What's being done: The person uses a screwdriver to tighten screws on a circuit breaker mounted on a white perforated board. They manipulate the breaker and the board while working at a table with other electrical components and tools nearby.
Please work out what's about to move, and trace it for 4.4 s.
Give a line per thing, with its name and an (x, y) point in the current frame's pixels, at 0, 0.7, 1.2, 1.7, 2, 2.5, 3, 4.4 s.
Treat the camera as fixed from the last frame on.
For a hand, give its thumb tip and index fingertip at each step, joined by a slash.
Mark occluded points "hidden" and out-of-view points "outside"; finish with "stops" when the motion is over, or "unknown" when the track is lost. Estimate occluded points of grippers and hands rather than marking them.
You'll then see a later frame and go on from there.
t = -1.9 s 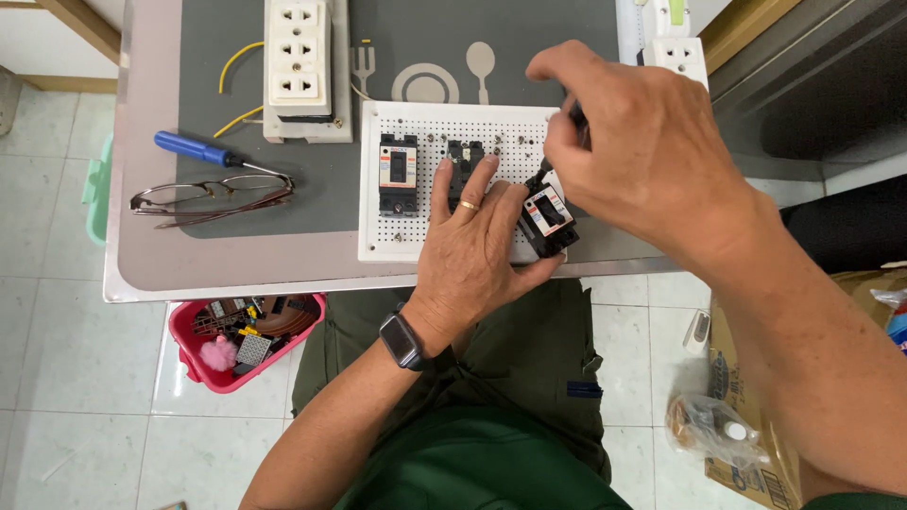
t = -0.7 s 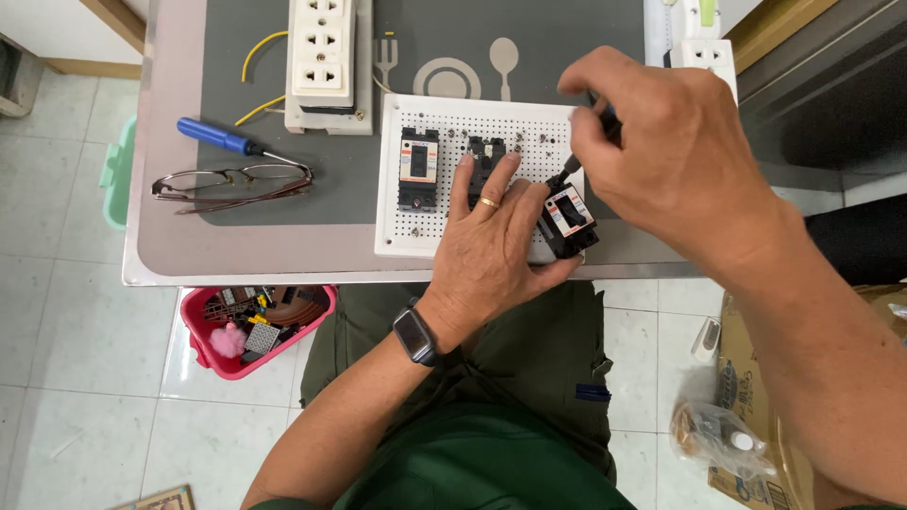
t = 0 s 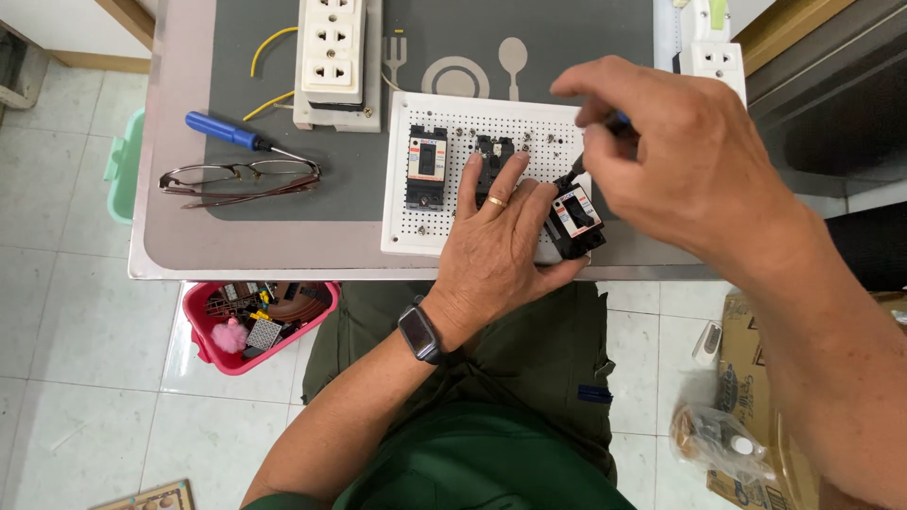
black screwdriver with blue end cap: (607, 132) (602, 139) (608, 127) (610, 133) (606, 135) (603, 126) (611, 133) (625, 153)
right hand: (614, 125)/(564, 90) (611, 133)/(560, 101) (603, 106)/(584, 82) (611, 123)/(586, 87) (596, 113)/(580, 91) (596, 106)/(577, 76) (605, 125)/(581, 87) (626, 150)/(621, 97)

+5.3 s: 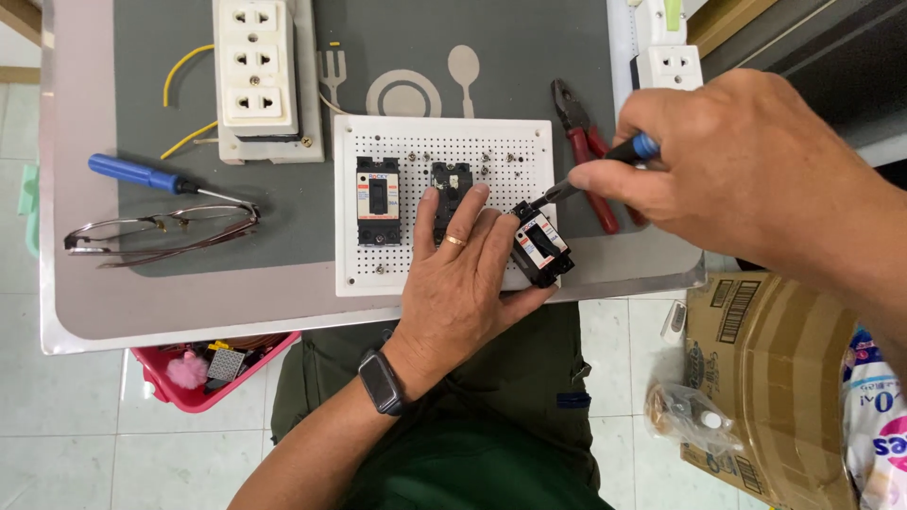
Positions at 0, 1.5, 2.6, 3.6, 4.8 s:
black screwdriver with blue end cap: (595, 171) (563, 173) (563, 175) (565, 170) (571, 174)
right hand: (583, 187)/(651, 147) (549, 182)/(526, 153) (556, 162)/(522, 140) (551, 177)/(506, 114) (547, 168)/(515, 129)

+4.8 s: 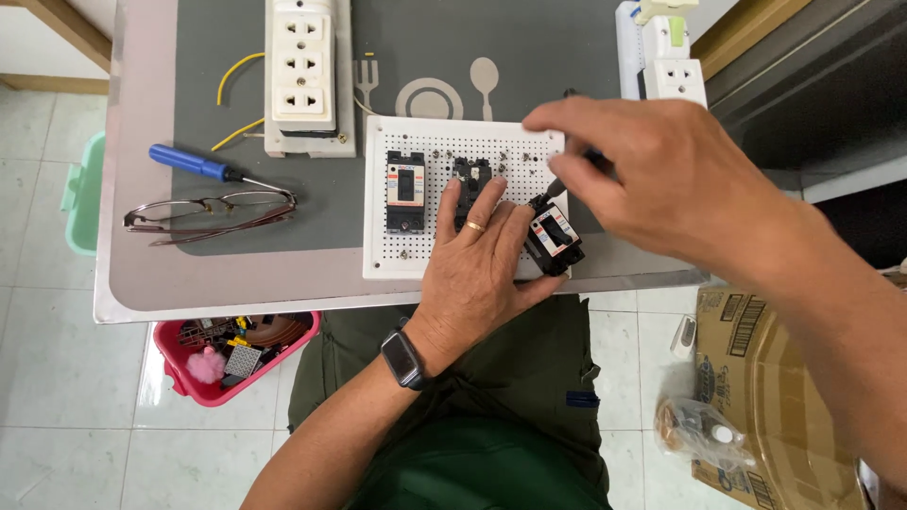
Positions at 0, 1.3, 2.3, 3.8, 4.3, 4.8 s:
left hand: (563, 269)/(528, 214) (565, 267)/(530, 213) (571, 271)/(546, 209) (564, 271)/(528, 209) stops
right hand: (563, 159)/(535, 125) (577, 153)/(548, 111) (586, 144)/(566, 128) (572, 156)/(534, 120) (567, 158)/(545, 114) (581, 149)/(551, 122)

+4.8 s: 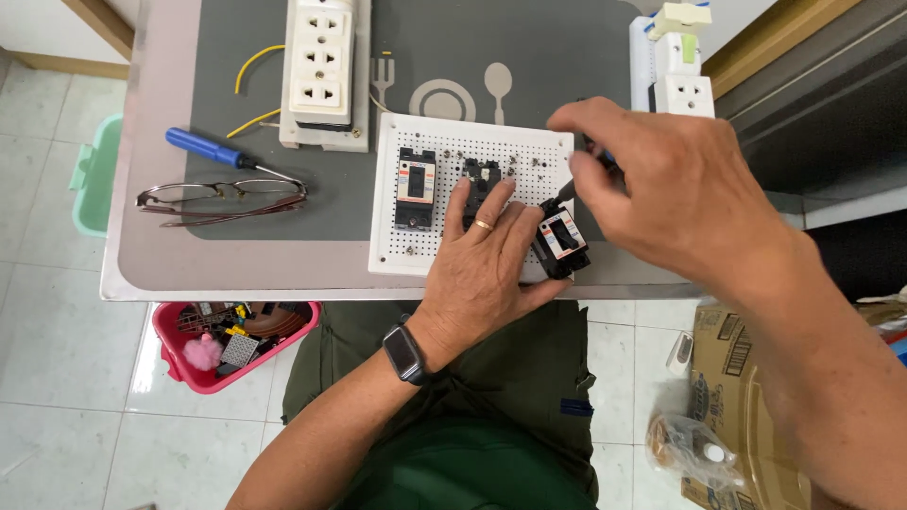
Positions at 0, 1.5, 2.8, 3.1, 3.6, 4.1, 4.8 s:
black screwdriver with blue end cap: (590, 167) (589, 178) (594, 163) (596, 165) (596, 169) (616, 155) (600, 157)
right hand: (592, 157)/(564, 129) (594, 170)/(544, 138) (596, 146)/(561, 115) (601, 152)/(552, 128) (603, 160)/(550, 126) (608, 139)/(577, 117) (592, 135)/(565, 110)

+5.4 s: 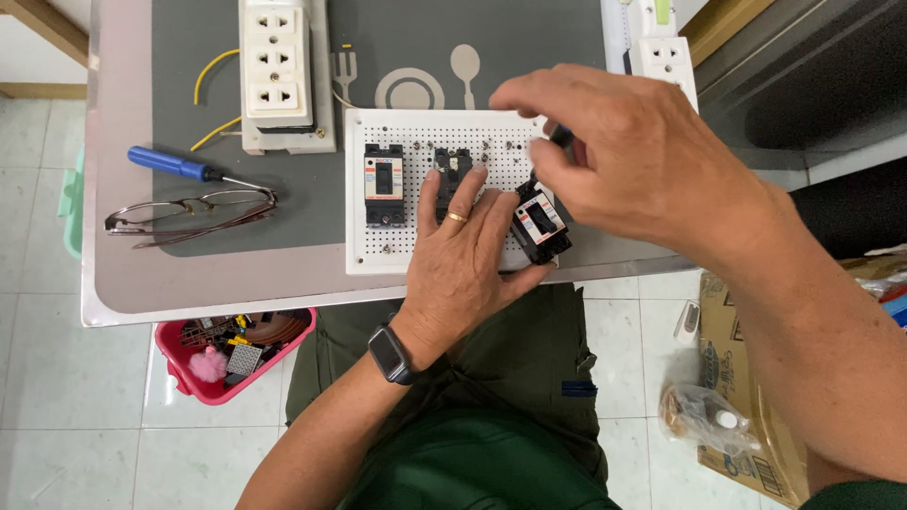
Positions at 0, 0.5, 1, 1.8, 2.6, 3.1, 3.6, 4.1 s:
right hand: (547, 138)/(504, 96) (556, 133)/(508, 93) (553, 138)/(492, 105) (540, 129)/(512, 105) (549, 113)/(516, 89) (558, 145)/(491, 111) (536, 135)/(506, 114) (540, 121)/(506, 97)

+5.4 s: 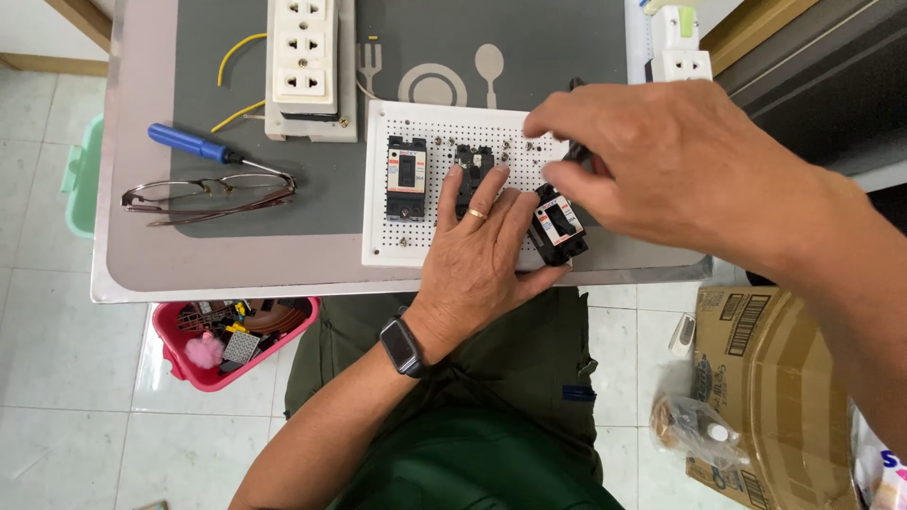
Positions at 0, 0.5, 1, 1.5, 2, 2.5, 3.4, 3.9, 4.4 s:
right hand: (561, 161)/(547, 134) (582, 151)/(524, 119) (559, 150)/(536, 131) (570, 136)/(533, 110) (580, 146)/(522, 111) (579, 132)/(542, 109) (577, 157)/(526, 121) (568, 153)/(591, 162) (563, 139)/(544, 115)

